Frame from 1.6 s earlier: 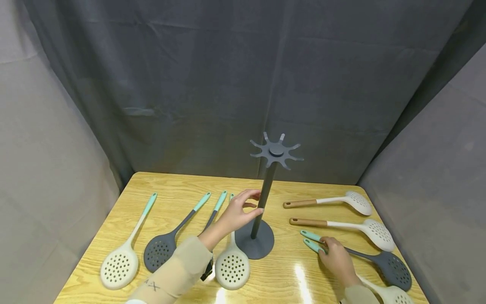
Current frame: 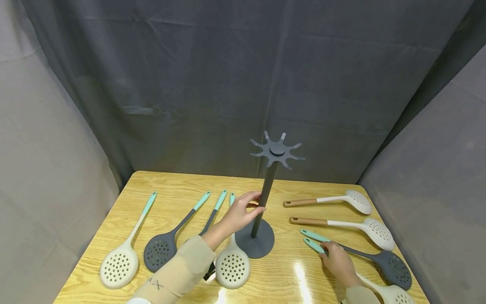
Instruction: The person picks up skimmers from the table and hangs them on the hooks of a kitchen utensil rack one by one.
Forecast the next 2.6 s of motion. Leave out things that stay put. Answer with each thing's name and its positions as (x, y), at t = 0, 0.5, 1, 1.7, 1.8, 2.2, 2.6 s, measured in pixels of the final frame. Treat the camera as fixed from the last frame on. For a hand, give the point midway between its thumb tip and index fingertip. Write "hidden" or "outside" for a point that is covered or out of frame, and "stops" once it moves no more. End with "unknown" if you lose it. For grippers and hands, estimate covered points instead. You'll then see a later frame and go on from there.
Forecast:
cream skimmer with mint handle: (361, 277) (362, 274) (347, 257) (333, 225) (332, 219) (326, 198) (318, 183)
right hand: (325, 248) (326, 244) (319, 227) (315, 196) (315, 191) (314, 173) (309, 159)

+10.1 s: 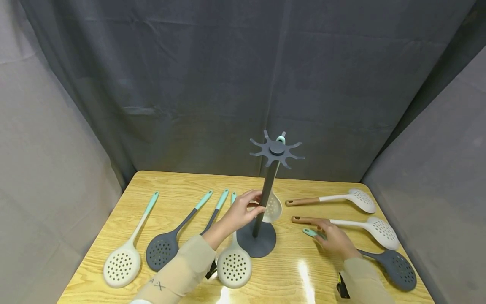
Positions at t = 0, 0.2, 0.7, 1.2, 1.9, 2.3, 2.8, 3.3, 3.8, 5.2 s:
dark gray skimmer with mint handle: (364, 253) (364, 253) (364, 253) (364, 253) (364, 252) (364, 252) (365, 248) (355, 238) (344, 223) (327, 182)
right hand: (318, 228) (318, 230) (319, 231) (320, 233) (319, 233) (320, 231) (323, 225) (320, 213) (318, 198) (319, 155)

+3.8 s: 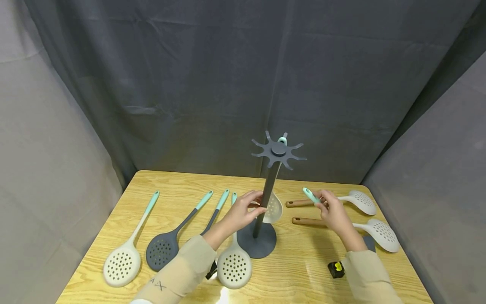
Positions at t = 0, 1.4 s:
dark gray skimmer with mint handle: (345, 225) (328, 184)
right hand: (319, 199) (320, 157)

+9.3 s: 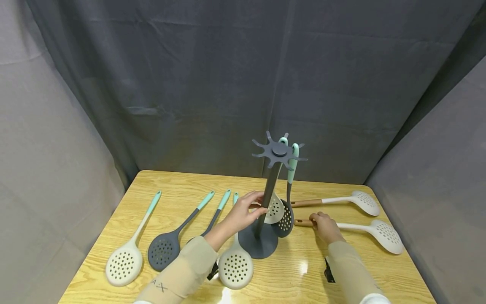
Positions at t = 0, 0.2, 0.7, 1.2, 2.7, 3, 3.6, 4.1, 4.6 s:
white skimmer with wooden handle: (351, 226) (351, 226) (352, 224) (355, 221) (340, 194) (334, 199) (330, 196) (326, 197) (321, 200)
right hand: (316, 220) (317, 221) (318, 218) (323, 215) (327, 177) (326, 174) (325, 171) (323, 173) (318, 174)

